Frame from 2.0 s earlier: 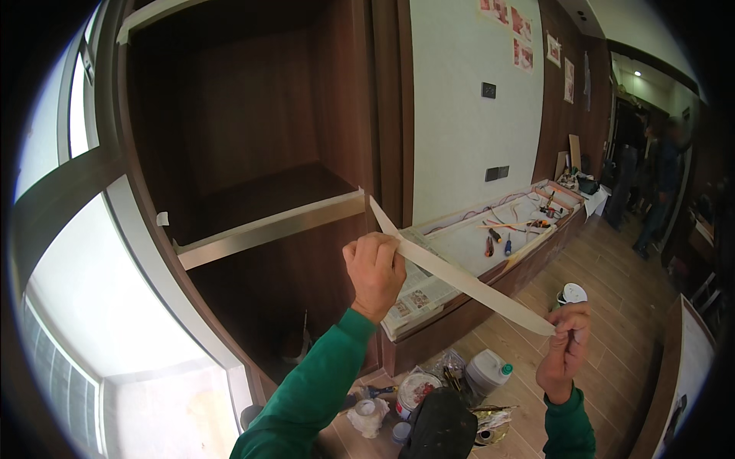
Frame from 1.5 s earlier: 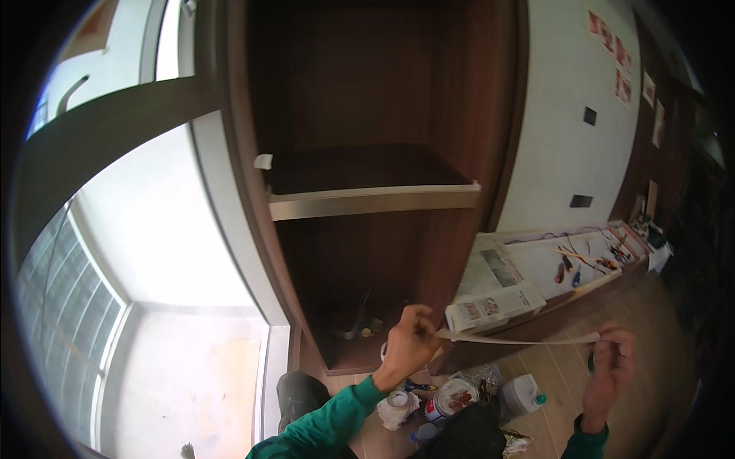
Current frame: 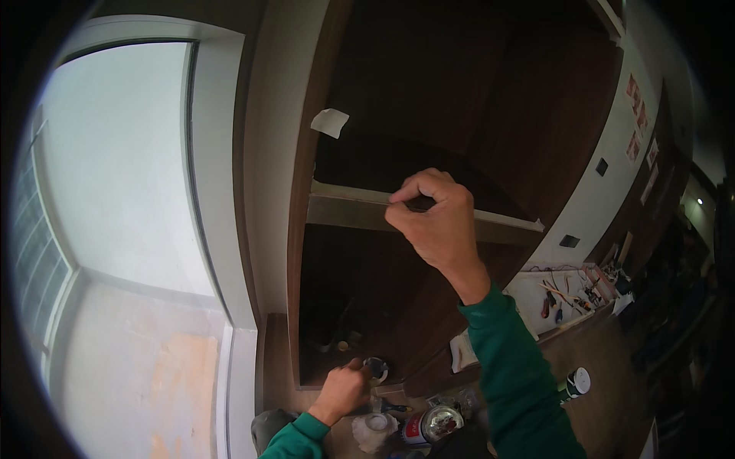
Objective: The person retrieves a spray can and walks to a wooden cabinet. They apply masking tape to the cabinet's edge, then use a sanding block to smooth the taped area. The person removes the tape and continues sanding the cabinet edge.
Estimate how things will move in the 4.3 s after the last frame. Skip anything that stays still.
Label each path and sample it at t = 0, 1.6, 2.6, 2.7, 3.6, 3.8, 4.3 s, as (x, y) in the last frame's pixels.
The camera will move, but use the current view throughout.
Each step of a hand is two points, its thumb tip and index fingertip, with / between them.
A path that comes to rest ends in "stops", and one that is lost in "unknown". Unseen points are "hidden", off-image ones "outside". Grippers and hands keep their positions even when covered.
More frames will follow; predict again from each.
strip of beige masking tape: hidden (346, 373) (357, 371) (358, 371) (362, 373) stops
left hand: (364, 386)/(366, 377) (321, 364)/(328, 358) (335, 368)/(343, 363) (337, 368)/(344, 363) unknown
right hand: (398, 206)/(400, 202) (384, 436)/(382, 436) (381, 444)/(382, 445) (381, 444)/(381, 446) (388, 427)/(389, 432) (388, 433)/(391, 437) (396, 435)/(397, 438)

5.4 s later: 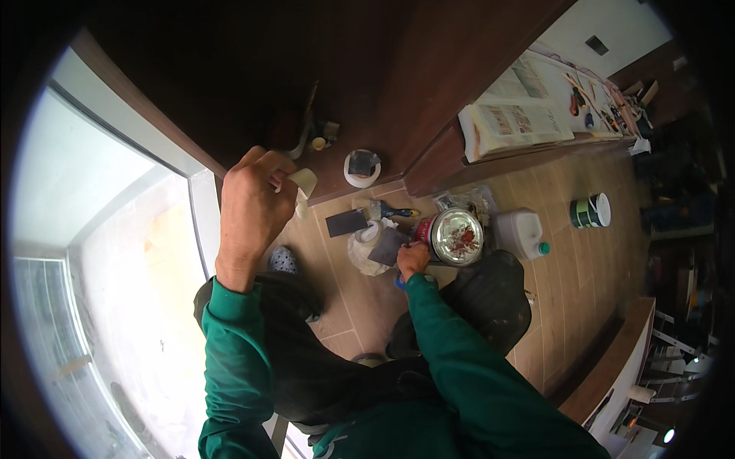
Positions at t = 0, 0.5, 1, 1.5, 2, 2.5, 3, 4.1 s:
strip of beige masking tape: (303, 182) (304, 185) (296, 235) (238, 331) (233, 361) stops
grey metal scraper blade: (388, 246) (384, 249) (401, 214) (394, 229) (398, 257) (460, 239) (439, 285) (387, 284)
grey metal scraper blade: hidden hidden hidden hidden (394, 258) (372, 239) (416, 250) (358, 233)
crumpled white rag: (367, 249) (367, 249) (367, 249) (367, 249) (367, 249) (367, 249) (367, 249) (379, 233)
left hand: (282, 179)/(291, 168) (283, 183)/(293, 168) (279, 249)/(270, 221) (217, 345)/(172, 330) (364, 305)/(347, 297) (319, 260)/(327, 263) (386, 254)/(386, 254) (369, 254)/(370, 239)
right hand: (405, 243)/(409, 244) (399, 254)/(402, 253) (427, 221)/(432, 230) (418, 244)/(418, 241) (426, 271)/(430, 280) (481, 249)/(479, 256) (438, 259)/(427, 263) (395, 294)/(386, 299)

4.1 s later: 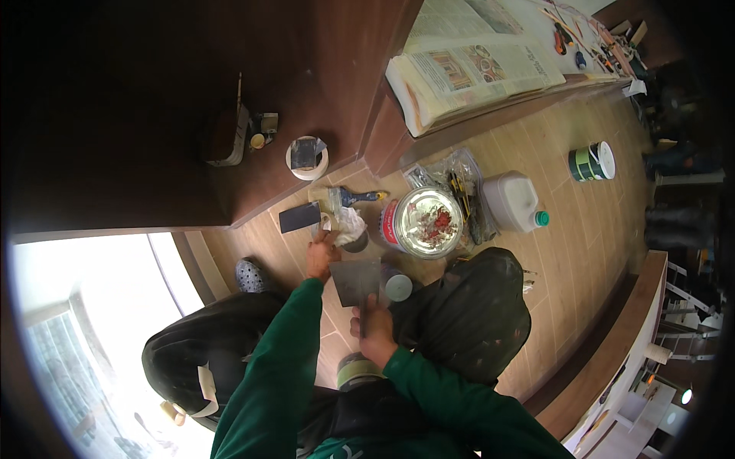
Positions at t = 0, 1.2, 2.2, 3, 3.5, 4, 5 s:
grey metal scraper blade: (358, 283) (318, 285) (495, 277) (476, 266) (475, 270) (469, 264) (487, 267)
crumpled white rag: (346, 224) (350, 232) (346, 243) stops
left hand: (339, 249)/(337, 232) (354, 260)/(352, 243) (173, 201)/(184, 195) (189, 283)/(175, 267) (187, 302)/(170, 293) (181, 321)/(168, 314) unknown
right hand: (369, 294)/(360, 300) (342, 269)/(334, 278) (514, 277)/(499, 255) (493, 265)/(482, 249) (493, 272)/(481, 256) (488, 267)/(473, 248) (504, 270)/(502, 254)

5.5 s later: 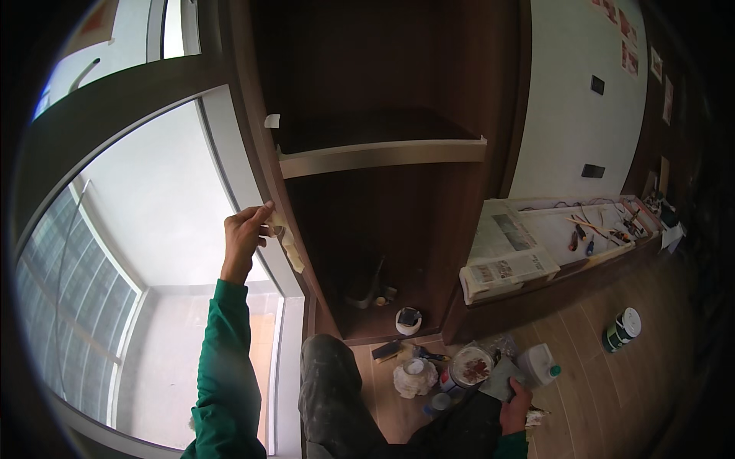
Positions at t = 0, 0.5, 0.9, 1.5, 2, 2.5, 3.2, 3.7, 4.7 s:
strip of beige masking tape: (287, 243) (280, 226) (280, 227) hidden hidden hidden hidden hidden hidden
grey metal scraper blade: (504, 380) (502, 380) (502, 377) (402, 198) (398, 187) (399, 187) (397, 187) (391, 185) (383, 186)
left hand: (269, 202)/(272, 212) (263, 188)/(268, 212) (272, 194)/(273, 207) (379, 315)/(377, 309) stops
right hand: (514, 379)/(512, 373) (513, 379)/(513, 372) (513, 375)/(515, 367) (411, 193)/(412, 188) (408, 183)/(411, 177) (409, 183)/(410, 178) (404, 183)/(407, 176) (399, 182)/(402, 175) (390, 183)/(393, 178)

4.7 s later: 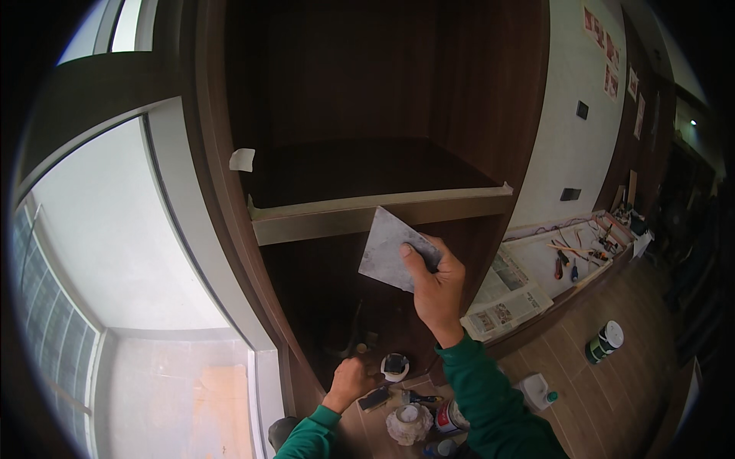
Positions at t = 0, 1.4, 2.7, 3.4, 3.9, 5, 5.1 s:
grey metal scraper blade: (395, 250) (387, 250) (361, 253) (359, 254) (358, 255) (492, 255) (506, 248)
right hand: (406, 247)/(407, 238) (396, 247)/(398, 236) (369, 252)/(372, 240) (367, 250)/(370, 240) (366, 251)/(367, 240) (507, 251)/(503, 248) (521, 242)/(517, 241)

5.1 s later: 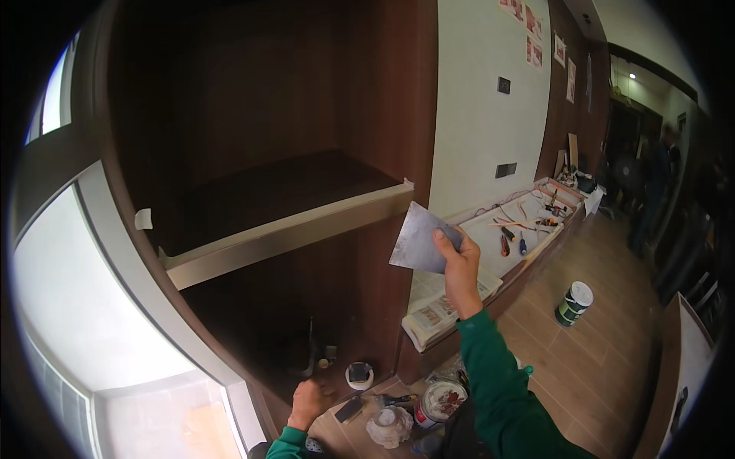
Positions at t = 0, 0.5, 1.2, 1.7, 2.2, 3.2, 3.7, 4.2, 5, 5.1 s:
grey metal scraper blade: (423, 240) (425, 222) (433, 215) (430, 216) (427, 217) (414, 220) (409, 223) (409, 225) (368, 232) (388, 229)
right hand: (437, 231)/(434, 230) (438, 214)/(434, 211) (440, 204)/(438, 207) (436, 208)/(434, 209) (436, 207)/(432, 209) (423, 212)/(421, 213) (417, 212)/(415, 216) (419, 215)/(416, 217) (378, 224)/(381, 218) (396, 218)/(397, 209)

